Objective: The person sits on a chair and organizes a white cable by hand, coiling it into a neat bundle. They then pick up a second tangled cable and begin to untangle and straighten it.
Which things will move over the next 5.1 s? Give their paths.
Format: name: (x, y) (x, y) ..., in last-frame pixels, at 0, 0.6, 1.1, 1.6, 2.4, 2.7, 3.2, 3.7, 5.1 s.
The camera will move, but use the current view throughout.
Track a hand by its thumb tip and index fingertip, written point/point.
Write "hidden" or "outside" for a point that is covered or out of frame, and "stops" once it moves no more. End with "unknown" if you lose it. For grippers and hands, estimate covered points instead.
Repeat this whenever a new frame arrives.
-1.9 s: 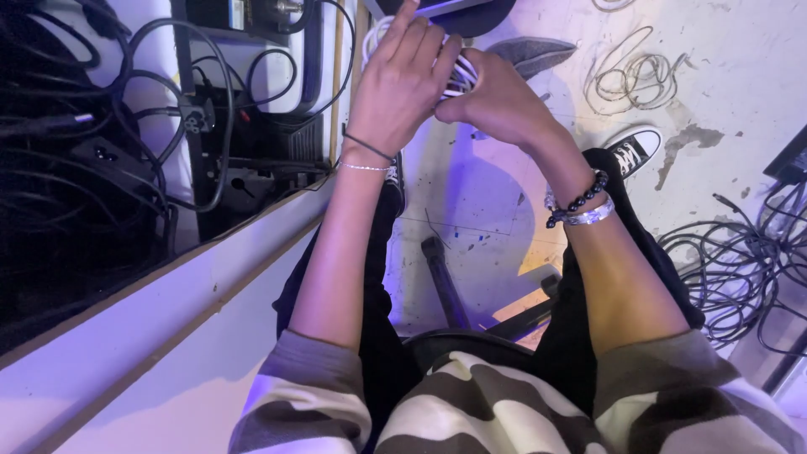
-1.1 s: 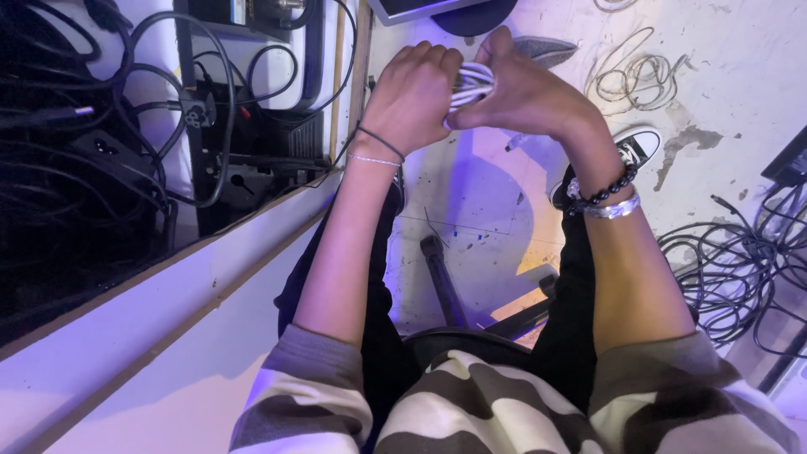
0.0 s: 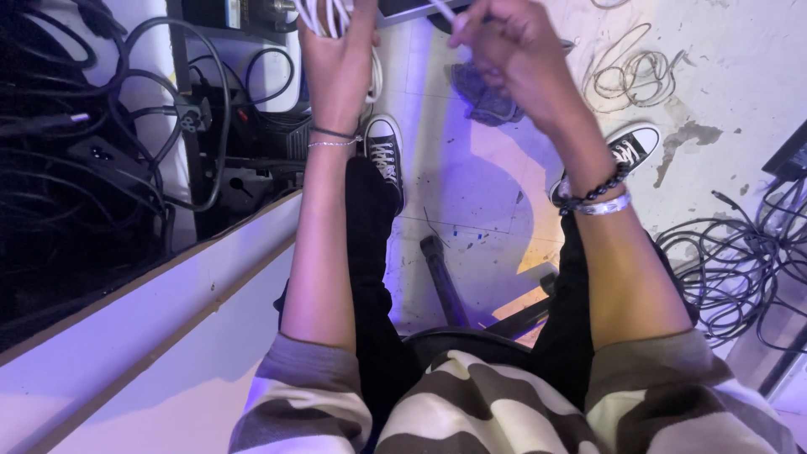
thick white coiled cable: (338, 25) (354, 30) (400, 55) (408, 58) (405, 52) (395, 56) (385, 43) (436, 69) (436, 57)
left hand: outside/(356, 16) outside outside/(398, 32) (415, 13)/(420, 32) (420, 37)/(424, 59) (401, 36)/(403, 39) (397, 26)/(378, 18) (448, 31)/(446, 52) (441, 17)/(439, 27)
right hand: (473, 30)/(459, 44) (378, 107)/(402, 143) (436, 73)/(442, 88) (465, 62)/(461, 69) (457, 54)/(476, 51) (439, 60)/(464, 74) (426, 89)/(442, 104) (479, 34)/(469, 73) (445, 82)/(450, 60)

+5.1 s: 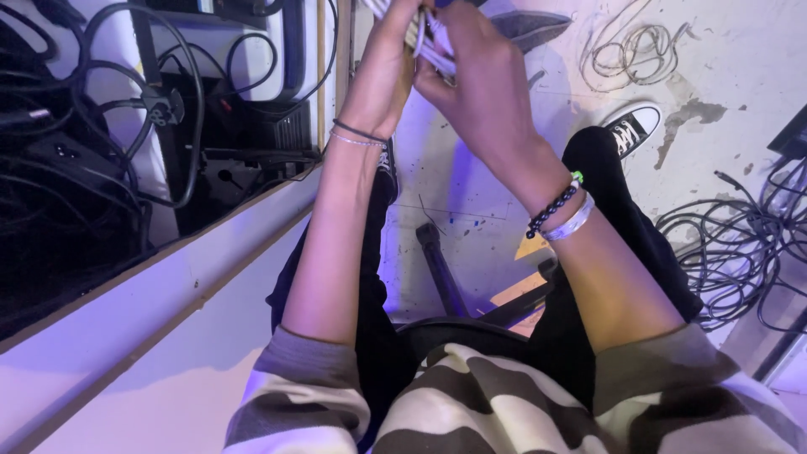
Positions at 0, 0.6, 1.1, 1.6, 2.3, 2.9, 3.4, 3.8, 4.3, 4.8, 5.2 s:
thick white coiled cable: (422, 35) (386, 74) (409, 73) (387, 68) (390, 60) (383, 59) (387, 56) (383, 56) (378, 60) (369, 64) (385, 55)
left hand: outside/(425, 1) outside/(367, 30) outside/(391, 29) outside/(348, 15) outside/(353, 17) outside/(354, 18) outside/(354, 17) outside/(356, 12) outside/(359, 5) outside/(351, 5) outside/(380, 13)
right hand: (433, 63)/(437, 38) (411, 65)/(403, 89) (462, 31)/(455, 63) (428, 41)/(432, 53) (437, 17)/outside (408, 47)/(411, 60) (433, 38)/(429, 64) (467, 65)/(422, 67) (382, 60)/(391, 58) (371, 81)/(399, 85) (393, 58)/(410, 66)

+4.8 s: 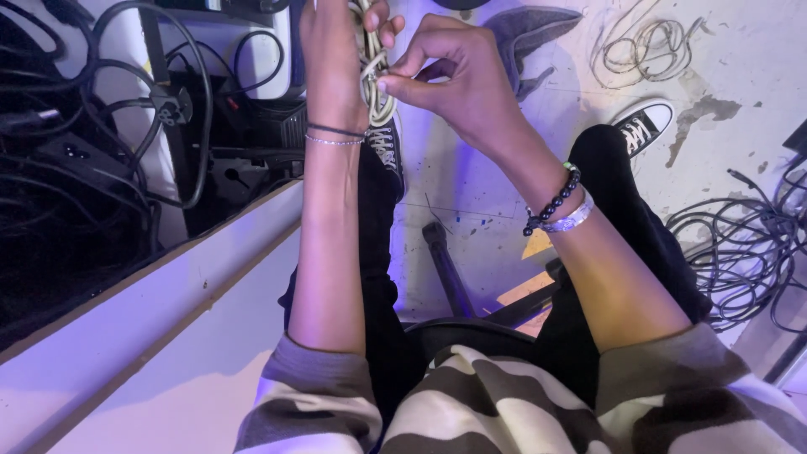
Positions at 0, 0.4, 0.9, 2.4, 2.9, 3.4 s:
thick white coiled cable: (373, 66) (392, 57) (372, 58) (415, 28) (410, 34) outside
left hand: outside/(355, 6) outside/(385, 14) outside/(344, 1) outside outside outside
right hand: (376, 82)/(404, 87) (398, 60)/(415, 68) (413, 44)/(415, 23) outside outside outside

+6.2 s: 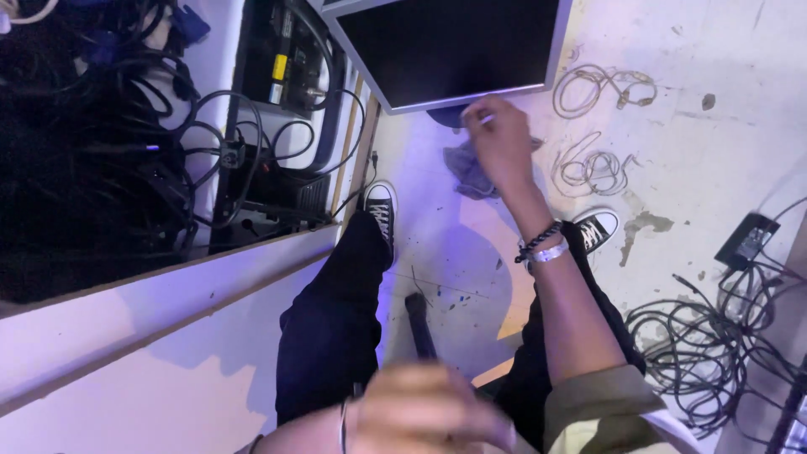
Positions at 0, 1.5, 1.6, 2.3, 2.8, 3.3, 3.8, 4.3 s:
thin white tangled cable: (591, 169) (591, 169) (591, 169) (591, 169) (585, 167) (590, 159) (602, 126) (557, 172)
translucent beige cable: (603, 90) (603, 90) (603, 90) (603, 90) (603, 90) (603, 90) (599, 94) (575, 134)
left hand: outside (443, 216)/(441, 217) (442, 217)/(441, 217) (450, 210)/(448, 211) (469, 223)/(473, 224) (473, 257)/(479, 245) (479, 259)/(480, 243) (485, 225)/(489, 227)
right hand: (470, 113)/(461, 116) (448, 196)/(452, 204) (442, 196)/(451, 203) (544, 218)/(561, 199) (551, 180)/(596, 164) (573, 170)/(585, 178) (574, 160)/(576, 137) (562, 184)/(568, 180)

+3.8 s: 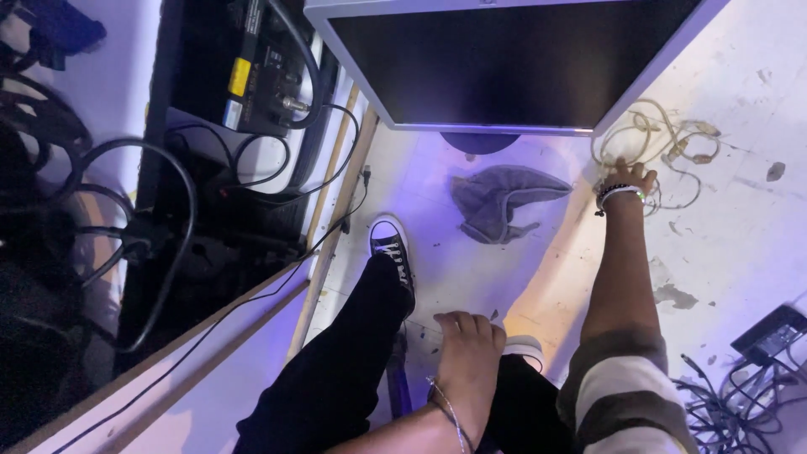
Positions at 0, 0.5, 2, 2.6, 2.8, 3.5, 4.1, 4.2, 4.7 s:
thin white tangled cable: (649, 180) (586, 226) (456, 181) (520, 251) (565, 258) (632, 279) (588, 289) (601, 300) (582, 255)
translucent beige cable: (653, 139) (616, 185) (425, 265) (496, 276) (521, 274) (575, 291) (534, 312) (528, 331) (554, 300)
left hand: (482, 352)/(486, 326) (497, 318)/(500, 312) (550, 219)/(536, 208) (489, 202)/(552, 212) (502, 201)/(534, 212) (592, 265)/(564, 262) (560, 277)/(575, 207) (594, 284)/(576, 245) (561, 195)/(562, 176)
right hand: (603, 205)/(609, 177) (584, 233)/(592, 230) (556, 286)/(564, 256) (617, 242)/(598, 241) (686, 243)/(667, 238) (722, 272)/(696, 280) (705, 327)/(689, 325) (733, 346)/(740, 344) (655, 295)/(684, 290)

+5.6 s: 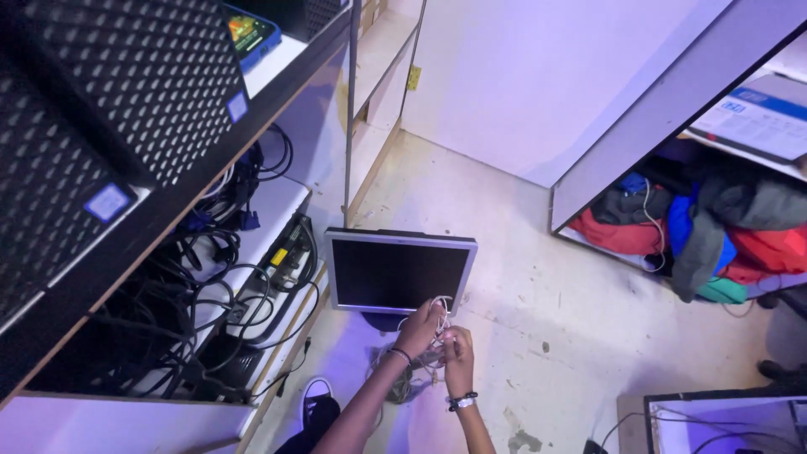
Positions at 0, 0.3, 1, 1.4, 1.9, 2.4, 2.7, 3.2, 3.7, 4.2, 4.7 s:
thin white tangled cable: (439, 323) (446, 316) (444, 304) (434, 312) (438, 312) (448, 294) (443, 294) (415, 311) (421, 303) (434, 315) (419, 315)
translucent beige cable: (422, 366) (419, 368) (431, 376) (403, 371) (431, 361) (438, 358) (438, 355) (440, 350) (438, 347) (444, 350) (446, 352)
left hand: (437, 303)/(442, 316) (444, 304)/(450, 313) (421, 279)/(427, 288) (444, 304)/(447, 305) (415, 318)/(406, 320) (393, 283)/(375, 283) (389, 270)/(402, 306) (382, 299)/(377, 299) (393, 283)/(386, 285) (368, 287)/(365, 292) (371, 271)/(381, 305)
right hand: (449, 334)/(440, 334) (451, 335)/(441, 335) (505, 313)/(493, 319) (433, 322)/(437, 310) (467, 317)/(474, 299) (518, 318)/(509, 308) (533, 318)/(527, 313) (571, 333)/(561, 329) (588, 343)/(584, 328) (609, 353)/(603, 340) (604, 345)/(614, 337)

